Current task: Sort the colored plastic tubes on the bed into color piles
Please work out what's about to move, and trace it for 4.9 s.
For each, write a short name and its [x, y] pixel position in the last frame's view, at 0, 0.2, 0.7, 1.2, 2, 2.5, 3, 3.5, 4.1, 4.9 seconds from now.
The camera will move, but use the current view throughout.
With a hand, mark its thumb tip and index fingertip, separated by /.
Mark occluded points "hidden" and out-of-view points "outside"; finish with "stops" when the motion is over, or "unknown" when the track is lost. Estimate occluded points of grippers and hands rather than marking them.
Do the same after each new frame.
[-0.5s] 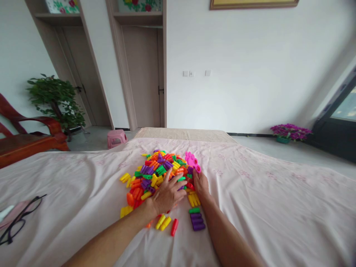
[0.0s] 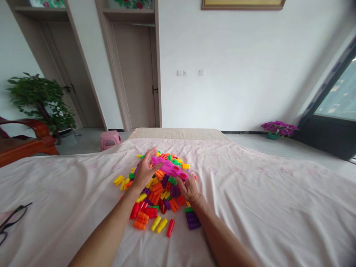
pink plastic toy plate: [169, 168] [148, 166] [110, 173] [109, 173] [113, 172] [119, 179] stops
orange tube block: hidden hidden hidden hidden hidden hidden hidden [180, 173] [213, 169] [205, 170]
green tube block: hidden hidden hidden hidden hidden hidden hidden hidden [218, 166] [206, 164]
left hand: [163, 163]/[158, 152] [137, 163]/[136, 161] [107, 181]/[99, 175] [104, 182]/[104, 173] [103, 179]/[100, 174] [95, 183]/[92, 177] unknown
right hand: [177, 177]/[174, 177] [181, 172]/[177, 168] [186, 170]/[185, 170] [192, 168]/[188, 170] [190, 169]/[183, 167] [193, 199]/[185, 187] [190, 178]/[190, 181] [183, 174]/[181, 171] [216, 170]/[215, 167] [206, 167]/[205, 165]

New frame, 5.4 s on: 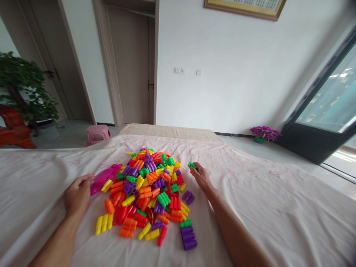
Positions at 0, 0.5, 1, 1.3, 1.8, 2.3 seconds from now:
orange tube block: [198, 172] [197, 173] [195, 175] [199, 172] [212, 171] [212, 171]
green tube block: [192, 165] [188, 170] [185, 174] stops
right hand: [191, 167]/[192, 171] [186, 170]/[186, 173] [195, 166]/[192, 163] [200, 173]/[199, 167] [211, 171]/[212, 166] [186, 166]/[181, 155]

